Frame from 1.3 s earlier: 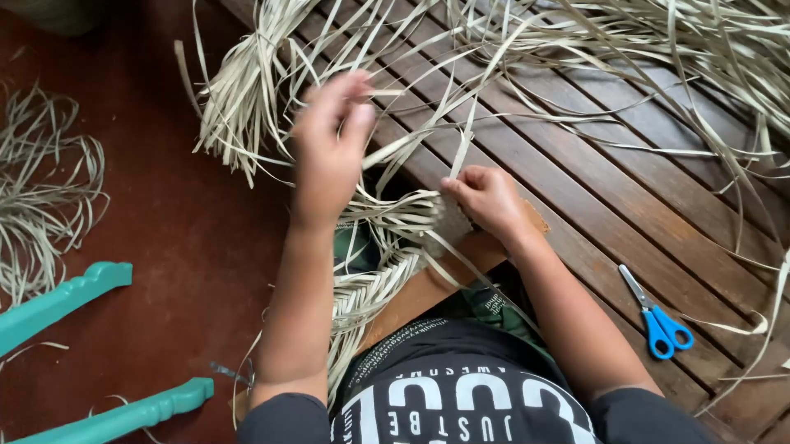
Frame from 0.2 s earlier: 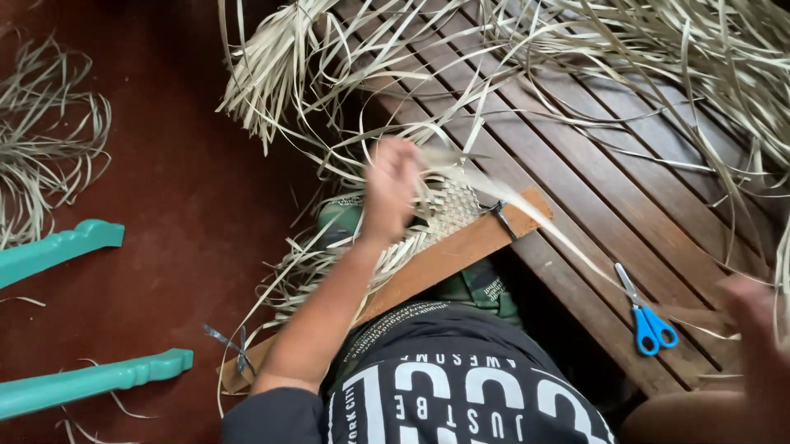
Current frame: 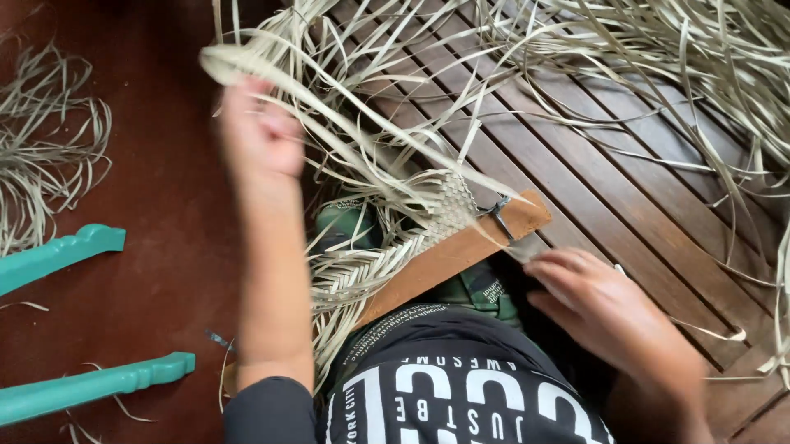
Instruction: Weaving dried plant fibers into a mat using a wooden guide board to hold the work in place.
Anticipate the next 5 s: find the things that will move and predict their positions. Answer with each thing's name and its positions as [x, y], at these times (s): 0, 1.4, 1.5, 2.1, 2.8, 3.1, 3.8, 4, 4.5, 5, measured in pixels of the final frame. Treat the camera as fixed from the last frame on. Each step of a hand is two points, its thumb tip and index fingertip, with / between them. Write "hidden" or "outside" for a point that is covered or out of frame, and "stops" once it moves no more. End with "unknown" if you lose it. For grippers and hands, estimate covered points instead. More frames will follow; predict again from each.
left hand: [262, 85]/[256, 92] [430, 189]/[436, 189] [427, 187]/[436, 190] [424, 190]/[420, 192] [410, 246]/[417, 239] [416, 247]/[422, 242] [455, 275]/[459, 271] [441, 273]/[448, 249] [458, 234]/[438, 191] [460, 228]/[440, 193]
right hand: [530, 302]/[524, 268] [476, 207]/[477, 203] [476, 207]/[477, 203] [475, 206]/[477, 202] [515, 251]/[507, 254] [493, 251]/[486, 265] [481, 247]/[477, 246] [480, 249]/[484, 255] [482, 259]/[483, 259] [482, 258]/[480, 254]

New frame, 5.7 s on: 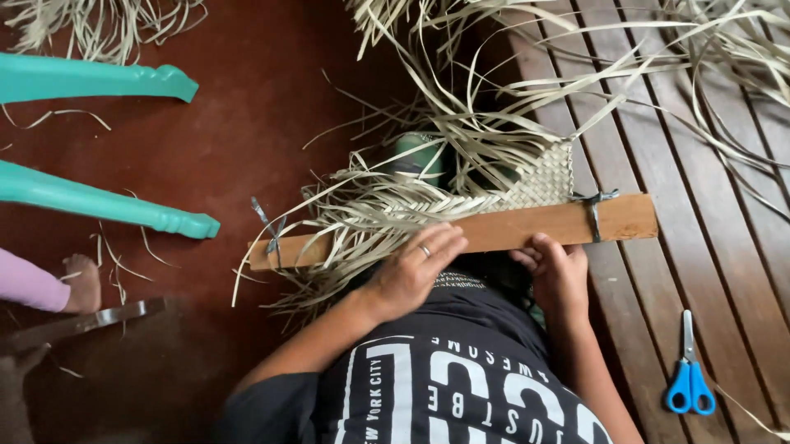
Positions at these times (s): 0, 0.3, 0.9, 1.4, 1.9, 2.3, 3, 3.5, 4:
wooden guide board: [454, 234] [475, 229] [474, 247] stops
woven fiber mat with loose strands: [494, 191] [503, 181] [519, 208] [521, 207] [525, 210] [520, 208] [521, 208] [528, 211] [546, 208]
left hand: [441, 261]/[468, 246] [437, 264]/[455, 249] [389, 271]/[394, 254] [381, 280]/[394, 271] [453, 234]/[468, 234] [429, 233]/[445, 216] [324, 269]/[300, 180] [442, 267]/[447, 224] [321, 258]/[306, 219]
right hand: [536, 239]/[546, 228] [534, 235]/[552, 224] [567, 266]/[575, 263] [591, 277]/[581, 272] [535, 279]/[551, 270] [472, 230]/[470, 222] [493, 231]/[489, 223] [463, 255]/[463, 254] [454, 291]/[459, 281]

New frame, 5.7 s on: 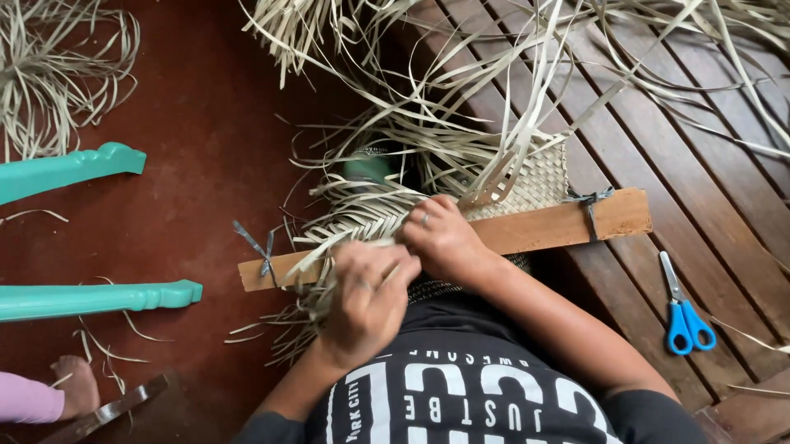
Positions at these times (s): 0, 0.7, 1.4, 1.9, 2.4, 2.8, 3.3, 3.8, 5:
left hand: [399, 272]/[420, 263] [46, 400]/[86, 380] [396, 252]/[388, 193] [394, 267]/[374, 233] [346, 266]/[352, 253] [342, 296]/[352, 280] [310, 274]/[299, 236] [308, 292]/[302, 248] [351, 283]/[344, 274]
right hand: [404, 243]/[407, 238] [411, 265]/[415, 267] [589, 78]/[596, 85] [593, 87]/[641, 53] [388, 242]/[381, 227] [373, 244]/[377, 237] [363, 277]/[374, 268] [450, 127]/[448, 137] [345, 266]/[345, 250]

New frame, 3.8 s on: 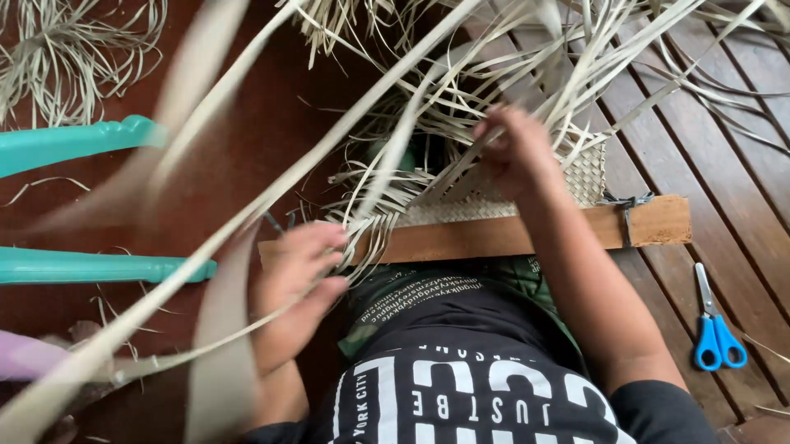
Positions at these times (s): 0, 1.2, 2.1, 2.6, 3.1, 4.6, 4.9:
left hand: [336, 280]/[331, 235] [372, 273]/[366, 263] [355, 244]/[344, 212] [358, 264]/[336, 235] [354, 281]/[343, 274] [333, 240]/[342, 222] [323, 234]/[332, 227]
right hand: [487, 119]/[484, 130] [369, 256]/[369, 239] [578, 53]/[588, 79] [471, 158]/[458, 156] [367, 264]/[338, 243] [467, 248]/[467, 243] [458, 288]/[459, 283]

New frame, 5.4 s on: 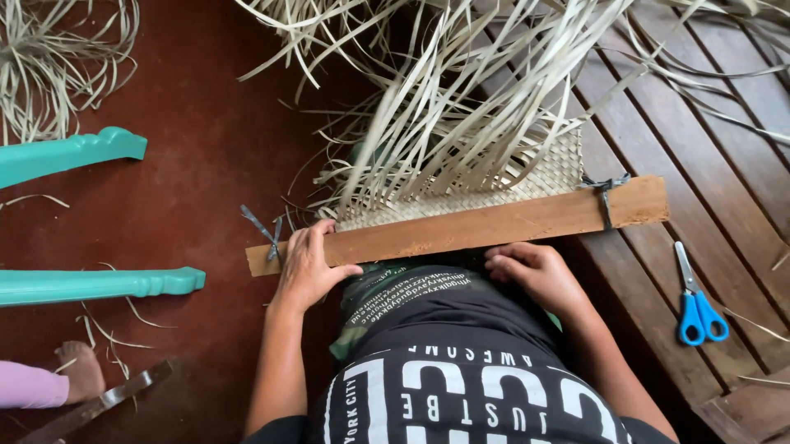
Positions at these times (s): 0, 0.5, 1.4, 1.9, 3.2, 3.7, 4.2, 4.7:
woven fiber mat with loose strands: [475, 187] [478, 190] [474, 189] [477, 187] [484, 183] [489, 184] stops
left hand: [359, 271]/[331, 224] [362, 274]/[335, 237] [436, 261]/[434, 255] [523, 226]/[524, 227] [564, 127]/[571, 119] [568, 130]/[563, 129] [589, 129]/[580, 131] [572, 120]/[578, 123]
right hand: [492, 264]/[486, 258] [511, 262]/[509, 255] [598, 152]/[601, 146] [575, 121]/[603, 116] [577, 138]/[608, 126] [577, 133]/[601, 127] [572, 148]/[566, 151] [571, 157]/[564, 152]

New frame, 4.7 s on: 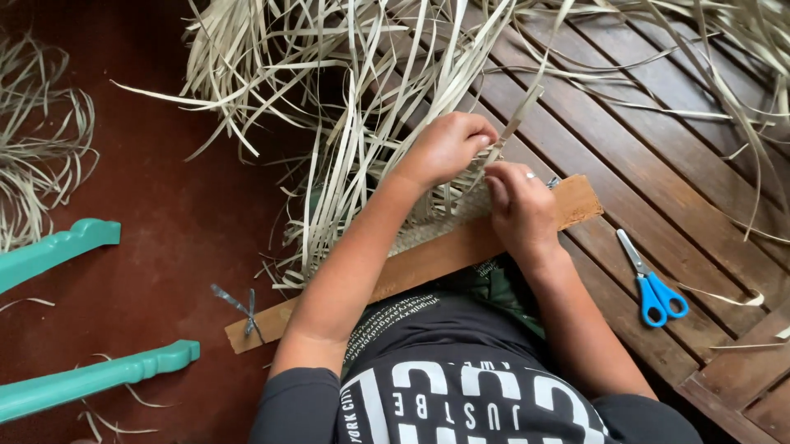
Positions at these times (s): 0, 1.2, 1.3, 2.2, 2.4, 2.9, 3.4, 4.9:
left hand: [487, 141]/[495, 142] [482, 152]/[480, 147] [482, 151]/[482, 147] [490, 149]/[488, 145] [488, 149]/[487, 145] [488, 150]/[487, 148] [487, 152]/[485, 151] [475, 153]/[478, 156]
right hand: [494, 176]/[486, 172] [486, 173]/[503, 157] [477, 178]/[498, 169] [475, 189]/[485, 171] [478, 197]/[485, 176] [475, 190]/[480, 167] [476, 174]/[476, 174] [481, 164]/[483, 147]

